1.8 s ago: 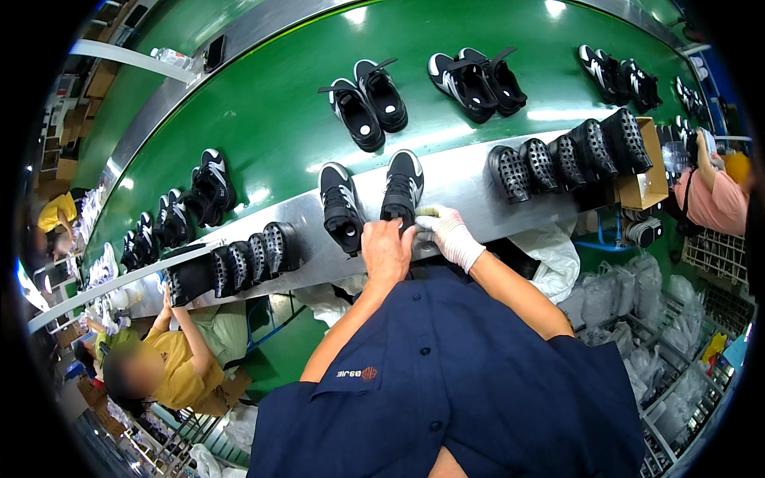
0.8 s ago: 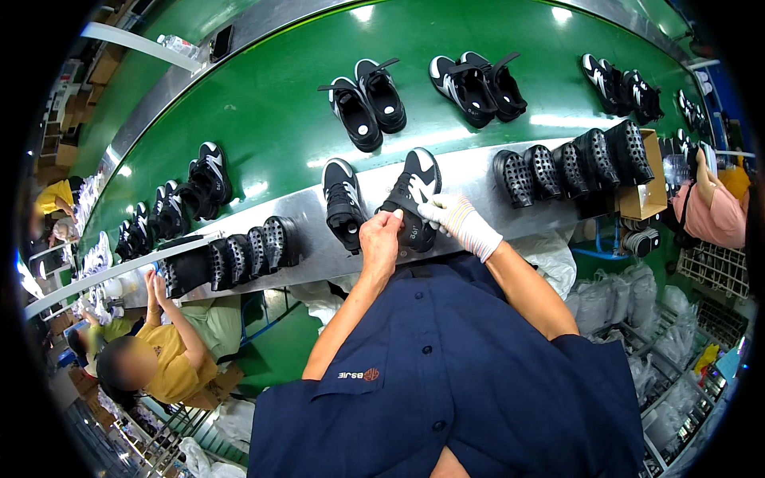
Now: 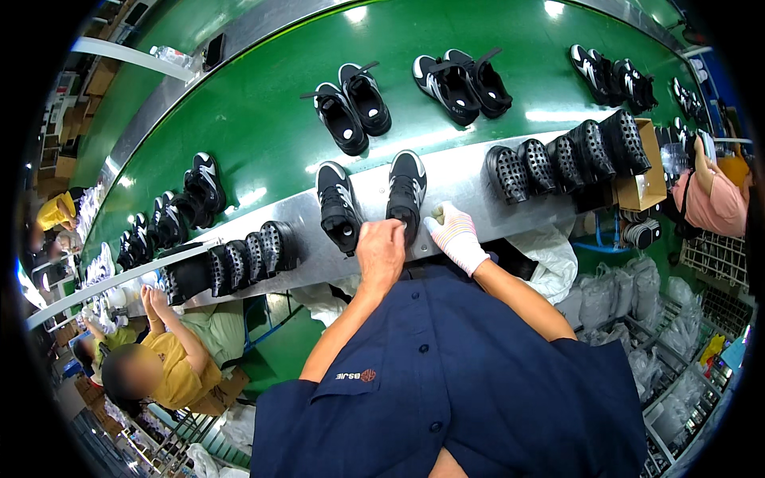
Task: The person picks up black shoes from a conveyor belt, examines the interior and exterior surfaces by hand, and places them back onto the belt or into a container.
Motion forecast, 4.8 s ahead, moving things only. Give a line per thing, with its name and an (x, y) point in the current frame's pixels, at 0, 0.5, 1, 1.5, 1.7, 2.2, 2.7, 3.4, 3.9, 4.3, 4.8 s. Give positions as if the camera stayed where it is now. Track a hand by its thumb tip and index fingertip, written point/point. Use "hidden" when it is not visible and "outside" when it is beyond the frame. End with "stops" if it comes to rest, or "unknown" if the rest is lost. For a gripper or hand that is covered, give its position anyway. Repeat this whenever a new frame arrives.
black and white sneaker: (338, 207) (338, 207) (338, 207) (347, 204) (340, 205) (235, 160) (234, 167) stops
black and white sneaker: (405, 195) (405, 193) (405, 197) (385, 200) (381, 204) (263, 151) (258, 159) stops
black and white sneaker: (341, 118) (341, 118) (341, 118) (341, 118) (341, 118) (341, 118) (275, 96) (327, 185) (341, 196) stops
black and white sneaker: (365, 99) (365, 99) (365, 99) (365, 99) (365, 99) (365, 99) (291, 74) (362, 169) (381, 171) (375, 182) (366, 178)
black and white sneaker: (446, 90) (446, 90) (446, 90) (446, 90) (446, 90) (416, 85) (467, 76) stops
black and white sneaker: (479, 82) (479, 82) (479, 82) (479, 82) (479, 82) (447, 70) (495, 98) stops
black perforated shoe insert: hidden hidden hidden hidden hidden hidden hidden hidden (543, 166) (478, 197) (394, 212)
left hand: (400, 228)/(394, 225) (393, 218)/(385, 216) (388, 231)/(374, 222) (377, 254)/(384, 231) (393, 255)/(383, 239) (270, 187)/(262, 179) (333, 159)/(334, 138) (365, 231)/(366, 217) (419, 212)/(419, 207) (490, 185)/(477, 147) (375, 191)/(368, 175)
right hand: (423, 220)/(437, 215) (414, 218)/(414, 209) (429, 215)/(432, 200) (400, 228)/(410, 223) (406, 218)/(414, 208) (451, 124)/(454, 106) (381, 135)/(379, 108) (388, 225)/(395, 210) (544, 193)/(558, 185) (493, 228)/(503, 211) (413, 234)/(430, 228)

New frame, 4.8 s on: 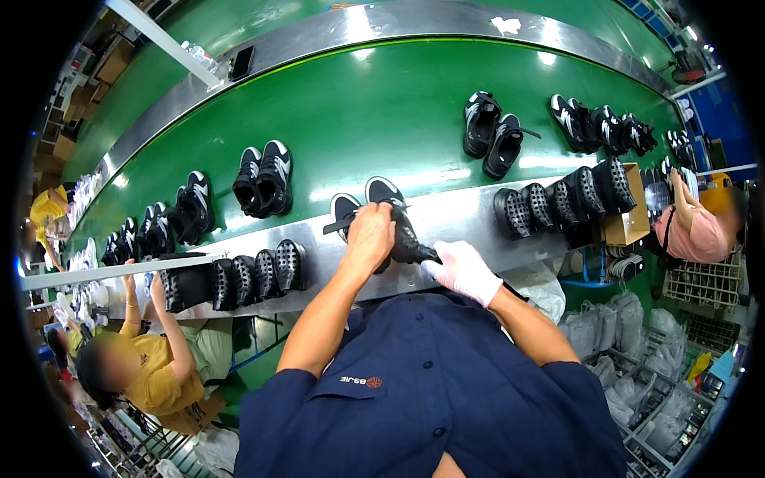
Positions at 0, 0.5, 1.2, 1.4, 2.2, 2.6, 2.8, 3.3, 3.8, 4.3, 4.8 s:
black and white sneaker: (351, 223) (351, 223) (351, 223) (359, 230) (398, 221) (398, 221) (398, 221) (397, 216) (385, 218) (381, 219) (384, 228)
black and white sneaker: (388, 209) (411, 198) (415, 198) (415, 206) (435, 218) stops
black perforated shoe insert: hidden hidden hidden hidden (268, 276) (348, 252) (374, 276) (415, 250) hidden hidden hidden
left hand: (392, 223)/(387, 207) (420, 213)/(424, 209) (408, 220)/(391, 199) (384, 255)/(361, 244) (277, 292)/(259, 291) (350, 278)/(335, 269) (369, 244)/(367, 231) (402, 230)/(393, 223) (389, 232)/(387, 230) (387, 243)/(369, 212) (390, 269)/(374, 247)
right hand: (426, 265)/(440, 261) (424, 235)/(429, 232) (425, 221)/(433, 216) (429, 223)/(434, 217) (394, 268)/(405, 266) (353, 269)/(348, 268) (376, 288)/(383, 276) (428, 266)/(447, 262) (401, 245)/(403, 239) (399, 239)/(408, 227) (455, 243)/(466, 235)

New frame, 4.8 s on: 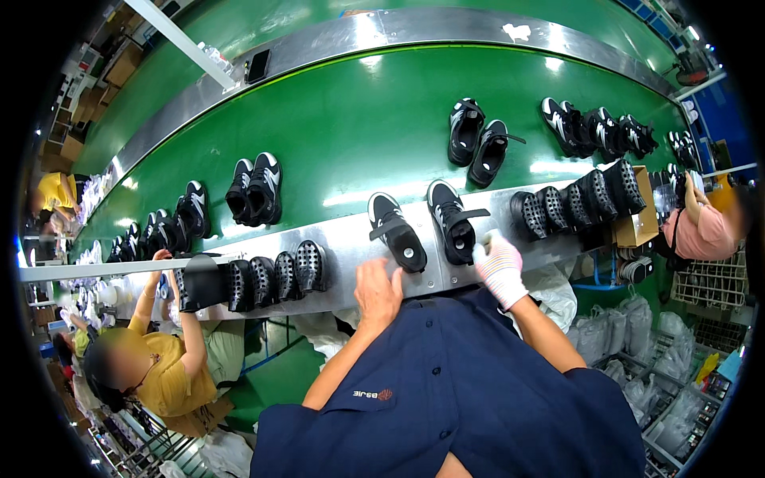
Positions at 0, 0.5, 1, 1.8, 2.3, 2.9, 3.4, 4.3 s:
black and white sneaker: (397, 232) (374, 224) (290, 188) stops
black and white sneaker: (452, 221) (409, 218) (321, 171) stops
black and white sneaker: (465, 131) (465, 131) (465, 131) (425, 206) (422, 209) (422, 209) (422, 209) (432, 209)
black and white sneaker: (489, 153) (489, 153) (489, 153) (459, 197) (462, 196) (450, 191) (467, 195) (462, 207)
black perforated shoe insert: hidden hidden (554, 211) (554, 209) (566, 210) (470, 225) hidden hidden
left hand: (403, 273)/(387, 250) (416, 256)/(402, 250) (434, 190)/(442, 166) (448, 260)/(445, 234) (510, 252)/(497, 222) (450, 200)/(445, 185) (468, 204)/(466, 182) (442, 243)/(423, 226)
right hand: (468, 246)/(479, 239) (450, 257)/(451, 248) (506, 284)/(505, 279) (548, 234)/(567, 225) (567, 239)/(579, 231) (481, 243)/(494, 247) (470, 227)/(479, 216) (467, 226)/(472, 220)

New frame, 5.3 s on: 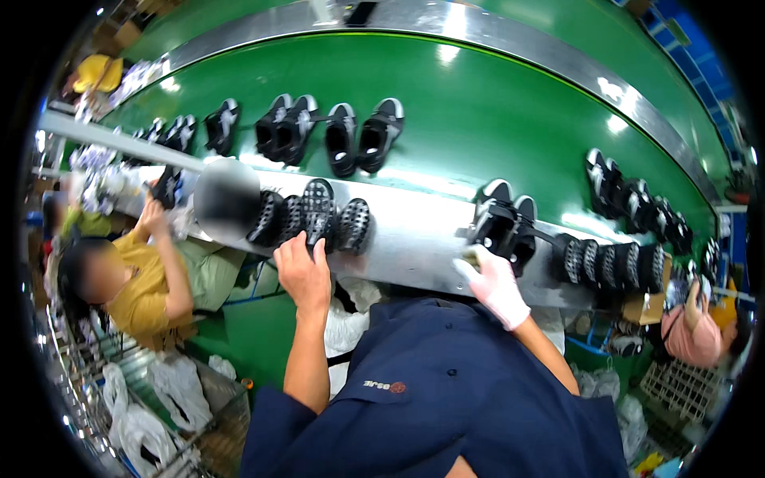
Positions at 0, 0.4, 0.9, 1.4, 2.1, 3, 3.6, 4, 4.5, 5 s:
black and white sneaker: (491, 217) (491, 217) (499, 217) (478, 222) (474, 223) (474, 224) (469, 222) (461, 226) (462, 245) (455, 261)
black perforated shoe insert: (318, 212) (456, 272) (497, 262) hidden hidden hidden hidden hidden hidden hidden
left hand: (326, 243)/(311, 234) (464, 236)/(460, 223) (492, 232)/(483, 221) (471, 230)/(472, 223) (471, 248)/(460, 208) (465, 242)/(466, 230) (472, 251)/(470, 247) (448, 258)/(431, 231) (420, 254)/(427, 219) (418, 260)/(439, 228)
right hand: (454, 265)/(464, 255) (464, 271)/(450, 262) (493, 278)/(509, 282) (484, 253)/(489, 250) (477, 251)/(493, 248) (476, 250)/(484, 249) (472, 250)/(477, 249) (461, 252)/(461, 250) (474, 286)/(473, 266) (477, 273)/(474, 266)

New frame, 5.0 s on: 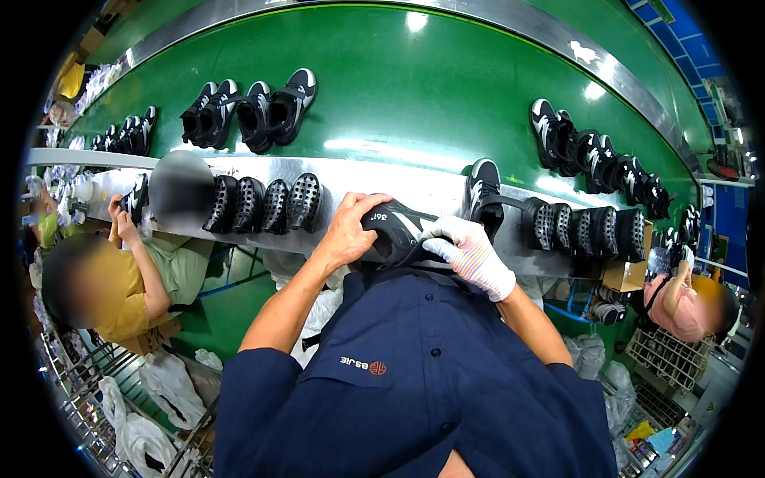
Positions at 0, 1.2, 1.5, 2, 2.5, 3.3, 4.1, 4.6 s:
black and white sneaker: (404, 233) (390, 187) (393, 181) (390, 183) stops
black and white sneaker: (484, 200) (484, 200) (484, 200) (484, 200) (481, 203) (471, 198) stops
left hand: (367, 234)/(387, 198) (388, 218)/(376, 214) (392, 204)/(386, 194) (383, 206)/(380, 199) (448, 237)/(445, 226) (465, 221)/(453, 219) (458, 213)/(452, 223) (449, 212)/(447, 221)
right hand: (428, 246)/(425, 238) (408, 223)/(421, 218) (403, 212)/(414, 216) (400, 212)/(408, 217) (479, 227)/(490, 227) (451, 224)/(456, 233) (485, 193)/(480, 201) (473, 213)/(473, 219)

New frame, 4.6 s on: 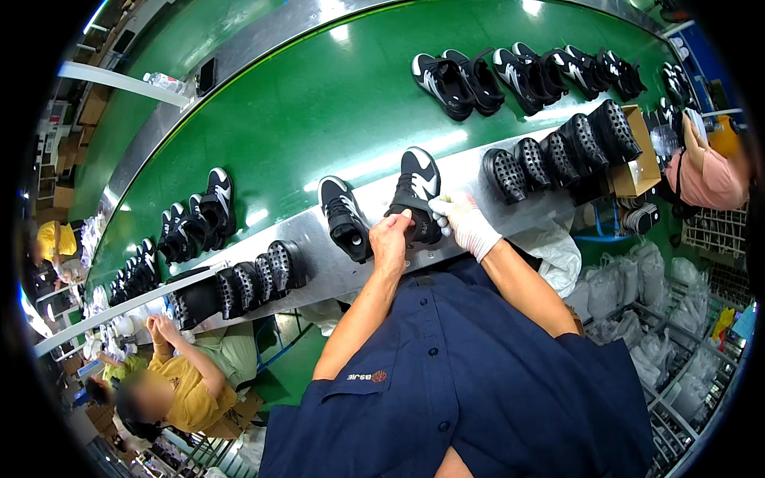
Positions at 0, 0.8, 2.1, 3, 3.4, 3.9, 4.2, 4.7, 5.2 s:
black and white sneaker: (345, 219) (345, 219) (345, 219) (343, 215) (348, 215) (343, 212) (312, 189) (256, 183) (256, 183)
black and white sneaker: (417, 195) (423, 194) (430, 192) (423, 197) (381, 207) (378, 204) (347, 183) (283, 160) (283, 160)
black and white sneaker: (441, 86) (441, 86) (441, 86) (441, 86) (441, 86) (441, 86) (441, 86) (405, 92) (358, 196)
black and white sneaker: (473, 81) (473, 81) (473, 81) (473, 81) (473, 81) (473, 81) (473, 81) (435, 76) (390, 183)
left hand: (408, 212)/(411, 221) (418, 213)/(414, 215) (428, 222)/(419, 218) (375, 255)/(372, 245) (395, 255)/(390, 236) (391, 245)/(381, 233) (353, 219)/(341, 208) (329, 246)/(322, 234) (375, 229)/(352, 203)
right hand: (428, 203)/(431, 209) (433, 215)/(434, 222) (442, 217)/(448, 211) (426, 217)/(432, 197) (413, 218)/(412, 208) (424, 222)/(421, 217) (432, 208)/(434, 198) (434, 123)/(437, 113) (391, 249)/(392, 228)

